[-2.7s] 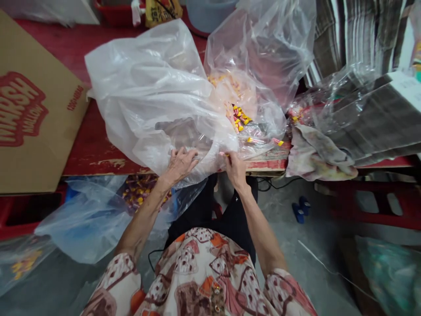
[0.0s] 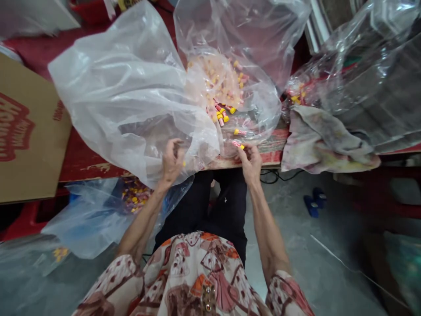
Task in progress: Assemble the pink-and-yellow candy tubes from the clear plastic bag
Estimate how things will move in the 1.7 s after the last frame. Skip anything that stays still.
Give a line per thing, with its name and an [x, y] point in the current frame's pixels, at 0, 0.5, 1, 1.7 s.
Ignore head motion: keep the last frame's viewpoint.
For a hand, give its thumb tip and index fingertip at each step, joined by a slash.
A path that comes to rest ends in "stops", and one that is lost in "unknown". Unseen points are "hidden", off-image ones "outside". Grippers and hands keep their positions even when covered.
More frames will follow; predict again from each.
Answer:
pink-and-yellow candy tube: [239, 145] [229, 149] [206, 156] [221, 175]
left hand: [182, 147]/[184, 141] [174, 138]/[174, 134] [201, 160]/[202, 152] [221, 178]/[220, 171]
right hand: [239, 148]/[240, 146] [230, 149]/[233, 148] [204, 158]/[204, 156] [234, 136]/[220, 139]

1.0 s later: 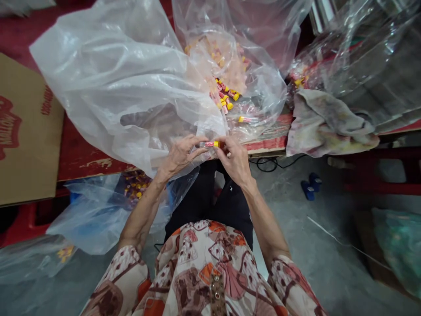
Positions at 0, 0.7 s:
pink-and-yellow candy tube: [212, 144] [229, 162]
left hand: [208, 148]/[207, 141] [231, 164]/[228, 158]
right hand: [212, 145]/[211, 144] [241, 122]/[225, 126]

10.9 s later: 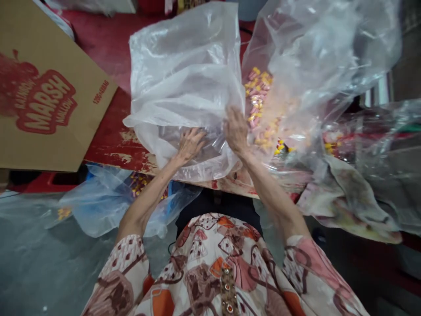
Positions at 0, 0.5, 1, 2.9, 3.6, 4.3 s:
large white translucent plastic bag: [186, 92] [188, 96] [191, 91] [194, 103] stops
clear plastic bag of candy tubes: [306, 88] [302, 87] [298, 96] [297, 96] [287, 109] [287, 109]
left hand: [204, 141]/[206, 134] [249, 151]/[257, 142] [236, 137]/[243, 127] [261, 116]/[258, 111] [251, 161]/[248, 152] [236, 171]/[239, 170]
right hand: [222, 120]/[220, 106] [287, 152]/[278, 145] [291, 158]/[286, 151] [261, 146]/[257, 135] [281, 151]/[279, 153] [281, 173]/[271, 169]

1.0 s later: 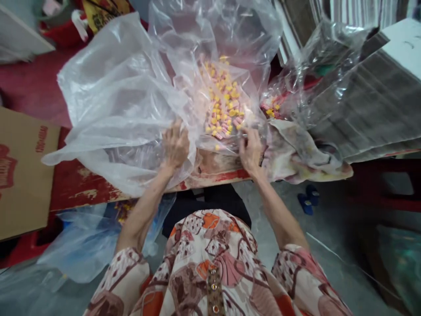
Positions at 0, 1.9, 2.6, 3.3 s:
large white translucent plastic bag: [122, 110] [127, 120] stops
clear plastic bag of candy tubes: [220, 79] [221, 80] [220, 93] [220, 93]
left hand: [188, 136]/[191, 124] [201, 108]/[197, 105] [203, 153]/[202, 145] [202, 166]/[204, 165]
right hand: [244, 136]/[239, 131] [216, 134]/[209, 126] [224, 135]/[227, 136] [239, 153]/[233, 152]

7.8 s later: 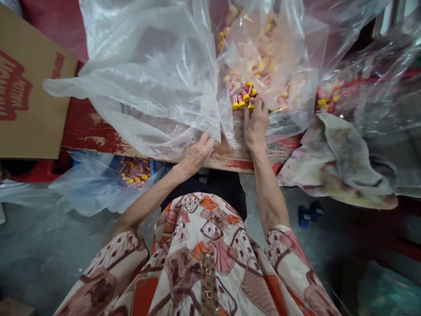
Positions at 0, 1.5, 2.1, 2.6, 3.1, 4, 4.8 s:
pink-and-yellow candy tube: hidden [190, 156] [196, 161] [168, 170] hidden hidden hidden
pink-and-yellow candy tube: hidden [199, 143] [203, 147] [161, 155] hidden hidden hidden
pink-and-yellow candy tube: hidden hidden [244, 95] [210, 137] [202, 143] hidden hidden
pink-and-yellow candy tube: hidden hidden hidden hidden hidden [242, 104] [240, 112]
left hand: [209, 146]/[210, 146] [198, 141]/[195, 138] [205, 150]/[203, 146] [165, 156]/[163, 154] [163, 122]/[160, 120] [199, 150]/[203, 151] [200, 157]/[205, 156]

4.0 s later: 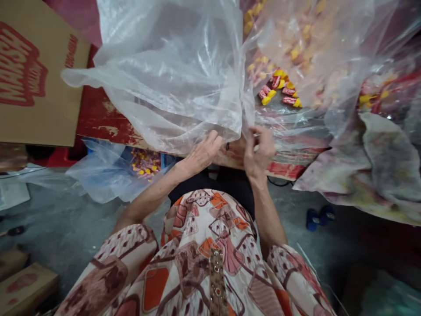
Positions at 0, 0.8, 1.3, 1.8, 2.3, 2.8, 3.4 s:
pink-and-yellow candy tube: [268, 97] [265, 107] [212, 137] [209, 136] [212, 137] [190, 131] [168, 125]
pink-and-yellow candy tube: hidden hidden [268, 94] [268, 94] [268, 94] [265, 92] [206, 135]
left hand: [213, 146]/[217, 148] [215, 154]/[220, 153] [156, 127]/[163, 124] [164, 135]/[169, 130] [209, 138]/[211, 136] [218, 141]/[219, 143] [164, 119]/[168, 114]
right hand: [250, 133]/[245, 129] [259, 110]/[258, 112] [215, 140]/[209, 138] [210, 136]/[207, 137] [213, 140]/[213, 138] [267, 95]/[264, 90] [206, 136]/[206, 137]

